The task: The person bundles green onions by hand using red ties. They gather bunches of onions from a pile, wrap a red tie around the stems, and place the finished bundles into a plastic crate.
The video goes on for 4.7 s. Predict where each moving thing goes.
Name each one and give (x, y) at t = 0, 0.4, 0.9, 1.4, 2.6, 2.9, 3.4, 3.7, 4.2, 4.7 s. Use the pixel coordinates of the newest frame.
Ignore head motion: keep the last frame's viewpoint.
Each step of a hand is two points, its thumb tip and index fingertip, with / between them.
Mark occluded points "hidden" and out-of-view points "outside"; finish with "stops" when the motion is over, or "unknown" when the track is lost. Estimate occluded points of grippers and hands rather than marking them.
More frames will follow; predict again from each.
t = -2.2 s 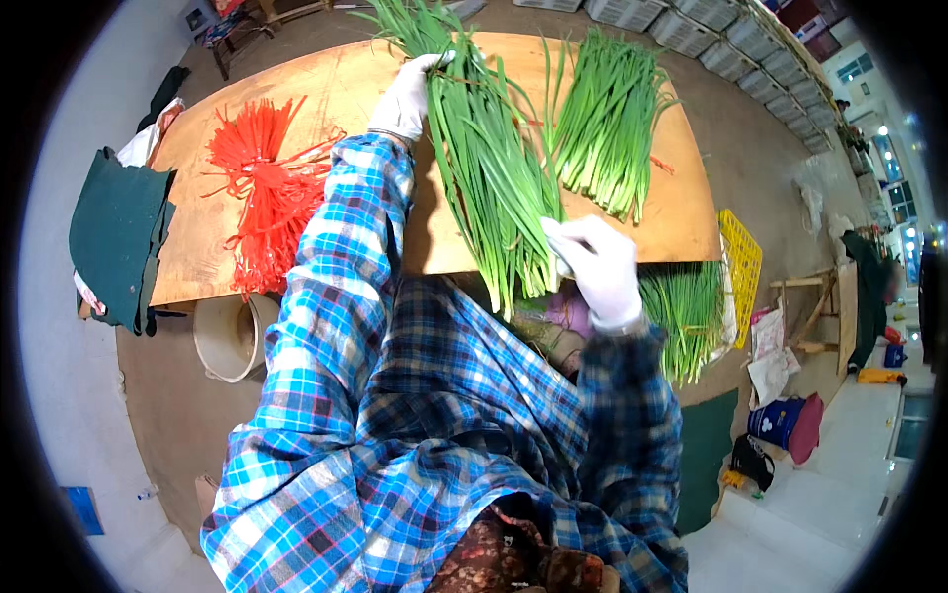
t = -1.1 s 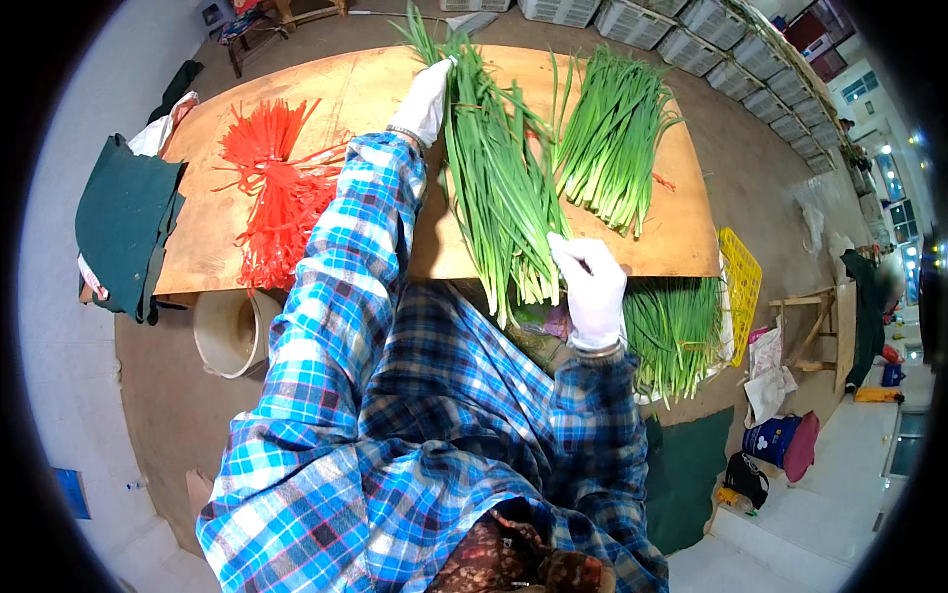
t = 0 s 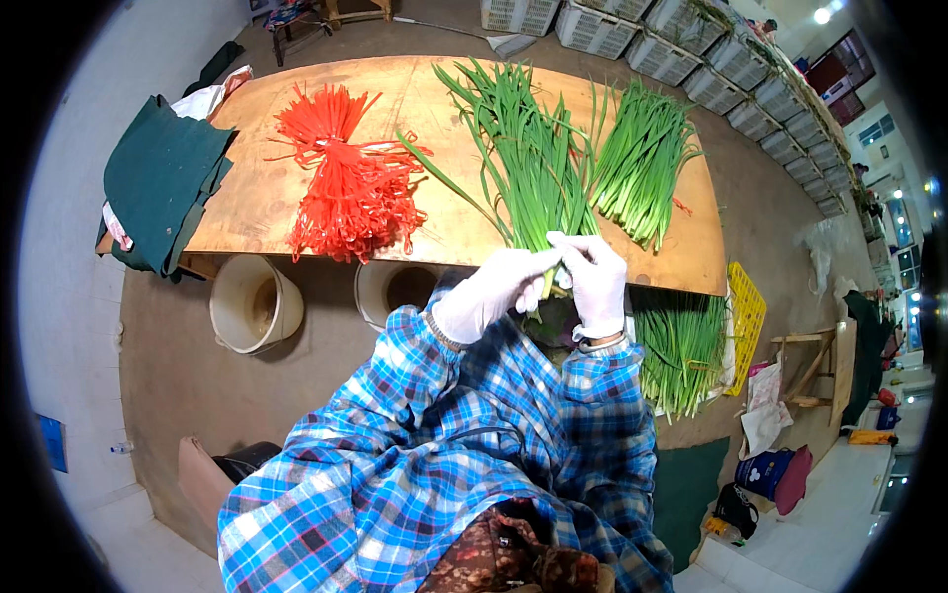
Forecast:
large loose bunch of green onions: (536, 175) (537, 174) (546, 176) (548, 183) (559, 188) stops
withered brown onion leaf: hidden hidden hidden hidden (541, 185) (541, 185) (541, 185) (541, 185) (648, 194) hidden
left hand: (552, 252)/(552, 279) (540, 256)/(533, 283) (539, 260)/(531, 286) (527, 256)/(523, 284) (527, 259)/(526, 280) (546, 266)/(538, 290) (534, 273)/(527, 296) (538, 256)/(547, 271) (533, 266)/(549, 268) (544, 275)/(552, 277)
right hand: (561, 246)/(559, 239) (547, 233)/(552, 231) (560, 224)/(566, 225) (562, 262)/(562, 246) (553, 351)/(552, 335) (559, 267)/(564, 269) (587, 318)/(593, 318) (575, 211)/(585, 187) (677, 230)/(685, 246) (592, 261)/(595, 249)

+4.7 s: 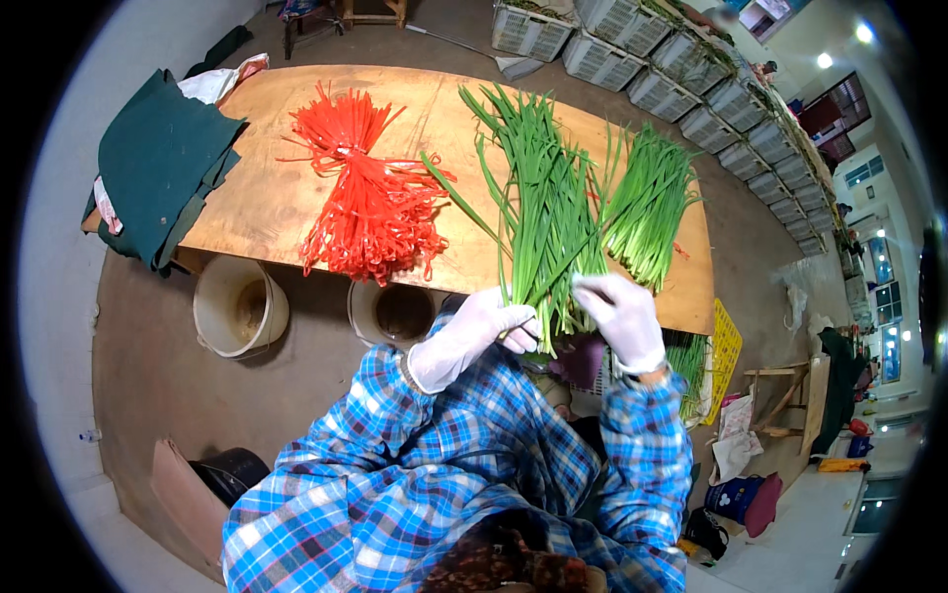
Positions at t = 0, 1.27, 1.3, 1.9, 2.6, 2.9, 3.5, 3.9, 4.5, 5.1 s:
sorted handful of green onions: (507, 255) (472, 222) (471, 225) (498, 241) (492, 241) (490, 241) (493, 240) (496, 237) stops
thin green onion stalks: hidden hidden hidden hidden hidden hidden (538, 291) (562, 304) (525, 326) (520, 333)
left hand: (530, 309)/(537, 311) (489, 285)/(515, 283) (487, 284)/(512, 281) (526, 311)/(526, 320) (507, 303)/(515, 318) (503, 303)/(514, 318) (512, 310)/(514, 329) (510, 307)/(519, 316) (508, 298)/(522, 304) (518, 293)/(535, 295)
right hand: (581, 298)/(585, 286) (715, 271)/(709, 258) (700, 294)/(694, 280) (600, 342)/(599, 340) (549, 344)/(559, 327) (546, 351)/(555, 340) (516, 329)/(506, 337) (543, 350)/(535, 348) (533, 380)/(538, 381) (523, 357)/(528, 333)

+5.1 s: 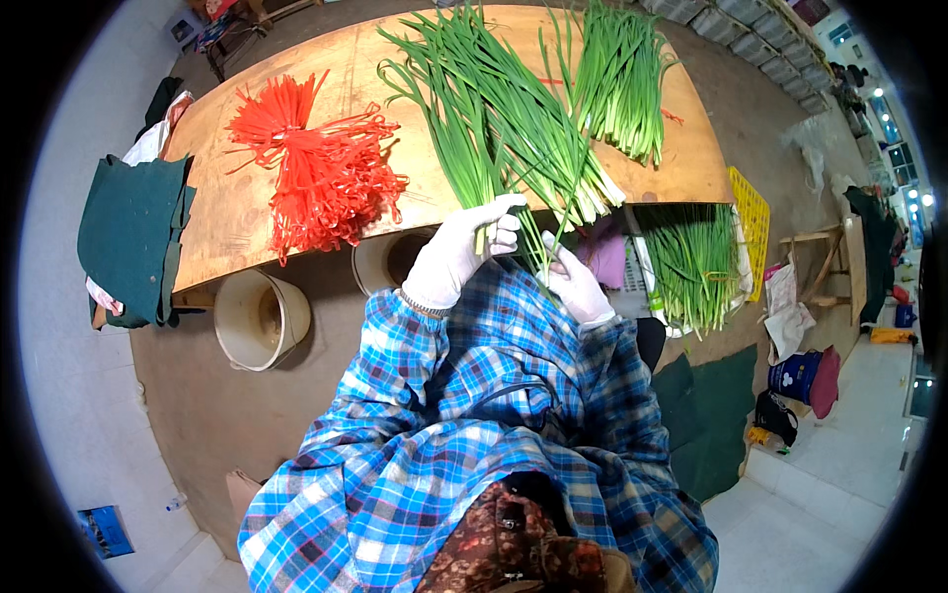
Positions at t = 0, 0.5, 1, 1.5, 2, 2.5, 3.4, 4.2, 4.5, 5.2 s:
thin green onion stalks: (530, 245) (522, 247) (531, 272) (556, 274) (616, 260) hidden hidden hidden hidden hidden
left hand: (503, 204)/(526, 200) (500, 208)/(521, 202) (491, 193)/(516, 184) (489, 194)/(512, 185) (497, 190)/(519, 182) (508, 196)/(527, 192) (508, 194)/(524, 195) (516, 207)/(522, 222) (505, 208)/(513, 224) (533, 227)/(539, 236)
right hand: (539, 269)/(541, 243) (536, 253)/(527, 238) (558, 294)/(564, 293) (576, 290)/(579, 285) (645, 283)/(642, 272) (576, 268)/(579, 248) (560, 228)/(545, 239) (534, 236)/(526, 249) (540, 228)/(527, 243) (533, 235)/(530, 244)

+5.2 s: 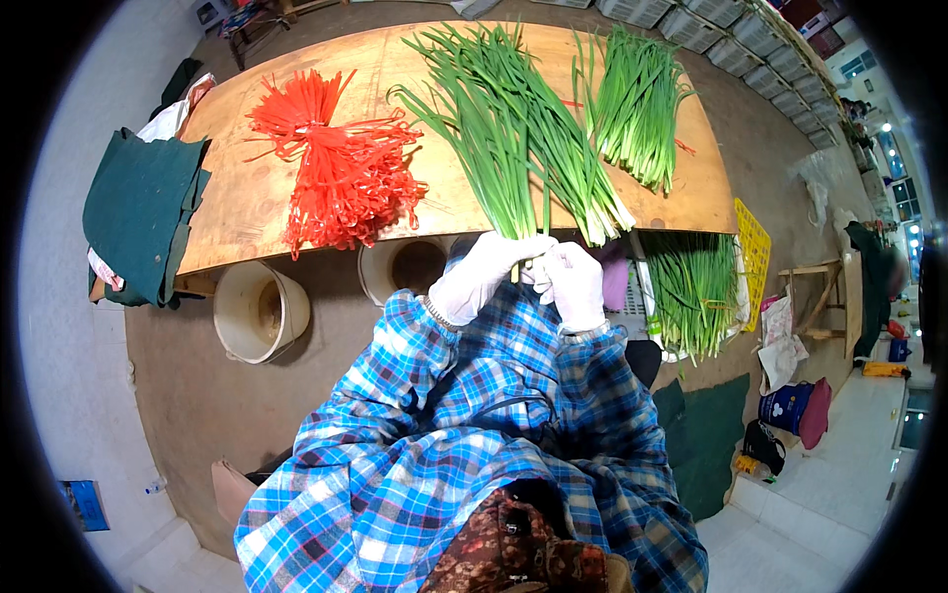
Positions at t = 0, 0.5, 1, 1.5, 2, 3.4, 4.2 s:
left hand: (547, 242)/(551, 251) (525, 229)/(536, 226) (525, 216)/(543, 209) (558, 213)/(570, 219) (528, 197)/(547, 199) (508, 232)/(520, 233) (501, 209)/(526, 220)
right hand: (545, 250)/(541, 258) (578, 294)/(577, 296) (586, 282)/(590, 285) (555, 247)/(562, 250) (606, 228)/(604, 240) (590, 333)/(592, 332) (528, 254)/(541, 242)

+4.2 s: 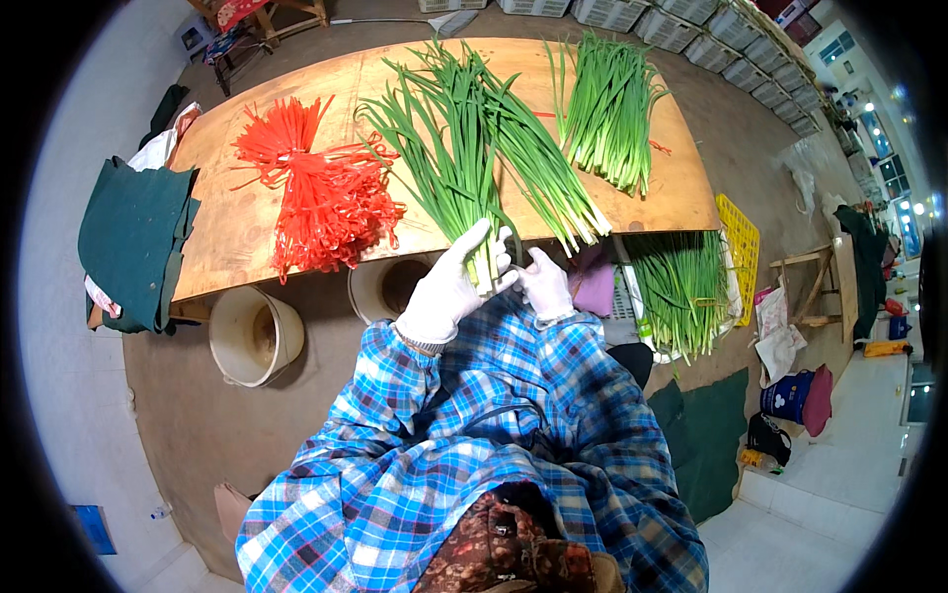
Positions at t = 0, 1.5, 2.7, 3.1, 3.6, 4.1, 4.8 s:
sorted handful of green onions: (452, 170) (471, 180) (439, 156) (327, 84) (384, 101) (606, 52) (599, 97)
left hand: (476, 224)/(502, 232) (511, 242)/(521, 238) (459, 211)/(486, 204) (348, 138)/(384, 122) (418, 134)/(446, 130) (624, 86)/(639, 99) (611, 141)/(608, 157)
right hand: (510, 265)/(523, 253) (572, 257)/(568, 267) (563, 242)/(551, 255) (563, 244)/(551, 257) (557, 256)/(548, 269) (544, 267)/(534, 281) (557, 256)/(546, 269)

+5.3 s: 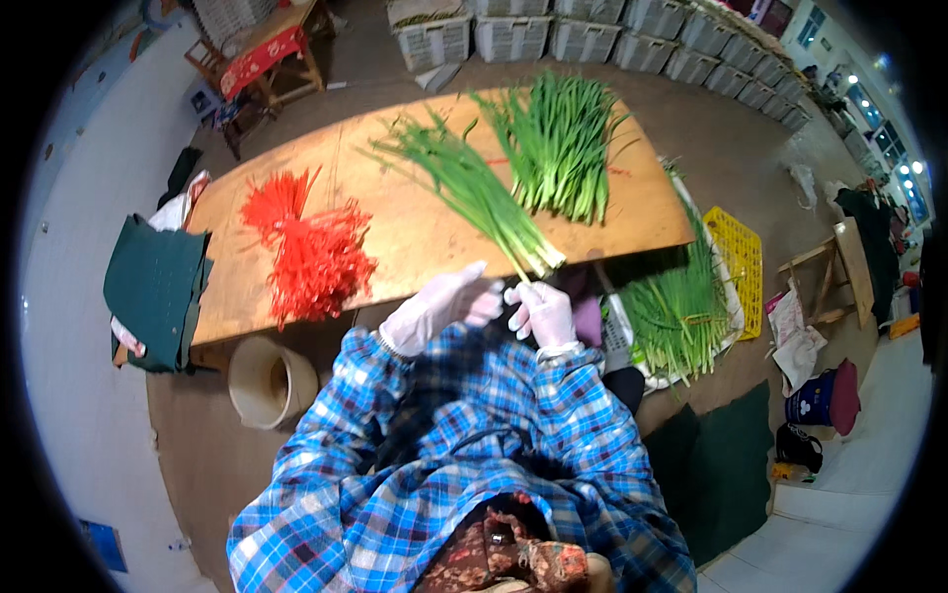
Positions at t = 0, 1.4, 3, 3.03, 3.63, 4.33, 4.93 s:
large loose bunch of green onions: (474, 193) (450, 206) (451, 209) (450, 209) (448, 204) (444, 208) (422, 207)
green onion with yellowed leaf: hidden hidden hidden hidden hidden (489, 213) (499, 168)
left hand: (480, 265)/(497, 294) (485, 242)/(503, 244) (473, 255)/(487, 259) (474, 256)/(486, 260) (476, 256)/(488, 264) (461, 264)/(483, 266) (429, 252)/(473, 260)
right hand: (522, 285)/(512, 300) (522, 268)/(519, 285) (502, 271)/(509, 277) (503, 269)/(510, 275) (492, 290)/(505, 275) (507, 273)/(518, 266) (505, 254)/(508, 262)

